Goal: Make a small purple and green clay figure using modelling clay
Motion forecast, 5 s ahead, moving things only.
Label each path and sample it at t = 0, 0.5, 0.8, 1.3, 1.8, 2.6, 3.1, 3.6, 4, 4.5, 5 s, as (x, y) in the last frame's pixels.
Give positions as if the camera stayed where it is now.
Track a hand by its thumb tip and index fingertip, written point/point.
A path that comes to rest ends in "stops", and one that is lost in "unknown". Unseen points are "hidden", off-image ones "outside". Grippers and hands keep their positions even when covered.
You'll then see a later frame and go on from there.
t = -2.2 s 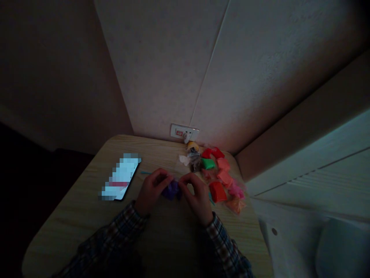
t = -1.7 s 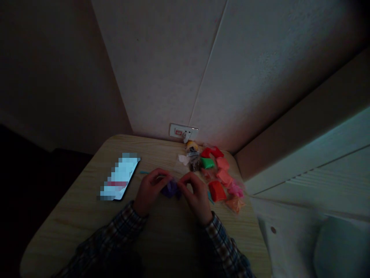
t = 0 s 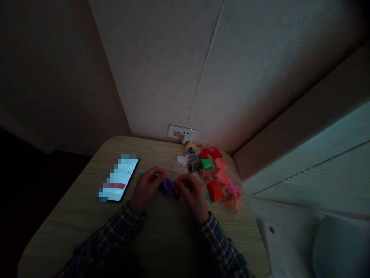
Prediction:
bag of purple clay: (168, 186) (168, 187) (168, 185) (165, 166) stops
bag of green clay: (206, 164) (206, 164) (206, 164) (206, 164) (204, 163) (199, 164) (181, 175) (179, 177) stops
left hand: (166, 175)/(166, 177) (167, 176)/(166, 178) (166, 175)/(166, 174) (164, 176)/(163, 161) (162, 175)/(166, 166) (171, 179)/(172, 172) (174, 184)/(172, 180) (173, 184)/(170, 181) (173, 182)/(171, 181) (168, 178)/(170, 179) (169, 178)/(171, 181)
right hand: (176, 182)/(177, 183) (177, 181)/(177, 184) (176, 180)/(177, 182) (174, 177)/(173, 167) (203, 165)/(207, 155) (207, 170)/(206, 159) (192, 172)/(185, 165) (190, 171)/(182, 167) stops

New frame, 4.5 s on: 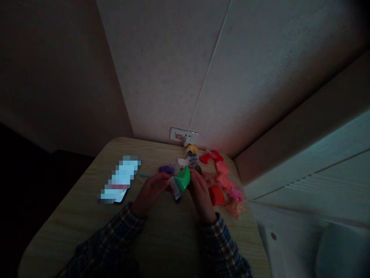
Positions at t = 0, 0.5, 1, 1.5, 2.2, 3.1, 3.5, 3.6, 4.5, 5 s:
bag of green clay: (182, 181) (181, 181) (178, 174) (171, 172) (173, 179) (166, 185) (167, 186) (168, 187) (169, 189) (156, 176)
left hand: (170, 181)/(171, 181) (171, 181)/(172, 183) (173, 184)/(172, 186) (169, 184)/(171, 190) (165, 179)/(166, 187) (171, 189)/(171, 180) (169, 186)/(172, 180) (170, 186)/(173, 181) (174, 188)/(174, 185) (162, 179)/(159, 171)
right hand: (193, 175)/(184, 170) (192, 175)/(184, 171) (188, 177)/(190, 171) (173, 187)/(171, 189) (171, 192)/(174, 204) (183, 186)/(185, 192) (179, 185)/(176, 182) (179, 185)/(175, 182) (177, 187)/(178, 189) (200, 174)/(201, 177)

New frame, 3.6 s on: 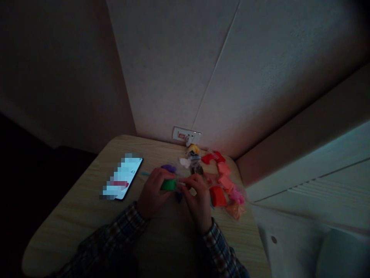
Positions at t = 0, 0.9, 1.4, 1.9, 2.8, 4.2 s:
bag of green clay: (170, 185) (171, 188) (159, 174) (142, 162) (163, 182) (166, 184)
flat teal sculpting knife: (202, 191) (202, 191) (202, 191) (199, 187) (201, 177) (206, 174)
left hand: (172, 185)/(175, 180) (176, 187)/(177, 184) (164, 178)/(161, 169) (150, 166)/(140, 156) (169, 189)/(167, 175) (172, 192)/(168, 178)
right hand: (181, 184)/(177, 181) (179, 186)/(179, 188) (202, 174)/(203, 177) (204, 178)/(201, 178) (199, 184)/(188, 181) (202, 185)/(198, 195)

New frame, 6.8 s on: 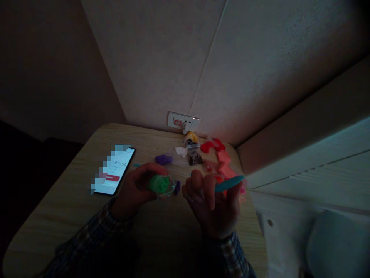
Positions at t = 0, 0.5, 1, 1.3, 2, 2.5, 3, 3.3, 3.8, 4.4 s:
flat teal sculpting knife: (227, 184) (199, 194) (177, 184) (178, 181) (174, 190) (172, 198) (177, 201) (180, 187) (178, 188) (177, 194)
left hand: (166, 196)/(163, 176) (168, 195)/(165, 177) (170, 192)/(166, 177) (170, 190)/(167, 175) (170, 198)/(169, 180) (169, 205)/(172, 186) (167, 207)/(172, 188) (167, 203)/(170, 183) (169, 202)/(171, 185) (169, 206)/(172, 186)
right hand: (240, 179)/(214, 212) (198, 186)/(190, 203) (186, 184)/(183, 190) (186, 183)/(184, 189) (180, 190)/(179, 200) (177, 196)/(181, 208) (179, 197)/(183, 212) (184, 186)/(184, 197) (184, 187)/(186, 197) (180, 194)/(183, 206)

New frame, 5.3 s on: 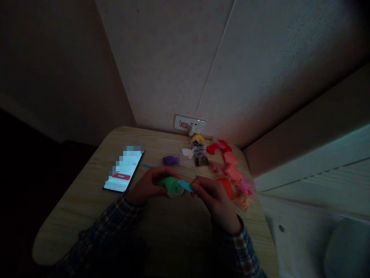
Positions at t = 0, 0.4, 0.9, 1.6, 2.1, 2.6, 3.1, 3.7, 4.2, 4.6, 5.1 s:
bag of green clay: (171, 185) (169, 183) (171, 185) (171, 183) (169, 184) (167, 169) (166, 174) (164, 171) (159, 166) stops
flat teal sculpting knife: (186, 186) (183, 189) (181, 192) (180, 195) (185, 187) (201, 175) (198, 173) (190, 171) (181, 175) (197, 168) (195, 171)
thin teal sculpting stick: (148, 167) (148, 167) (148, 167) (148, 167) (148, 167) (148, 167) (148, 167) (146, 156) (156, 158) stops
small piece of green clay: hidden hidden hidden hidden hidden (197, 167) (195, 165) (186, 166) (173, 171) (169, 171) (170, 172)
left hand: (175, 198)/(176, 180) (175, 198)/(176, 180) (176, 200)/(178, 183) (176, 194)/(177, 182) (175, 196)/(176, 180) (175, 175)/(173, 165) (171, 176)/(178, 162) (178, 177)/(177, 160) (177, 177)/(172, 174) (166, 165)/(170, 171) (172, 173)/(167, 177)
right hand: (190, 184)/(192, 198) (189, 187)/(189, 199) (187, 190)/(188, 201) (182, 192)/(187, 207) (188, 185)/(190, 199) (203, 173)/(203, 187) (201, 171)/(200, 184) (194, 173)/(193, 185) (187, 178)/(186, 188) (203, 169)/(201, 173) (201, 171)/(201, 173)

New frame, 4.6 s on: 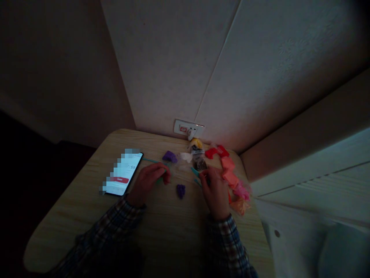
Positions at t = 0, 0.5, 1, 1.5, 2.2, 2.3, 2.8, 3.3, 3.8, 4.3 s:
small piece of green clay: (168, 175) (170, 176) (172, 177) (179, 184) hidden hidden hidden hidden hidden (179, 182)
left hand: (166, 169)/(170, 175) (172, 177)/(167, 181) (174, 179)/(171, 182) (181, 188)/(180, 179) (182, 189)/(182, 188) (182, 187)/(181, 187) (180, 181)/(178, 179) (177, 175)/(174, 179) (178, 178)/(175, 181) (181, 186)/(177, 187)
right hand: (201, 174)/(200, 177) (200, 176)/(200, 178) (198, 173)/(196, 175) (184, 181)/(181, 188) (182, 183)/(181, 185) (182, 184)/(179, 183) (183, 185)/(176, 175) (182, 186)/(174, 174) (188, 181)/(182, 174) (184, 181)/(180, 181)

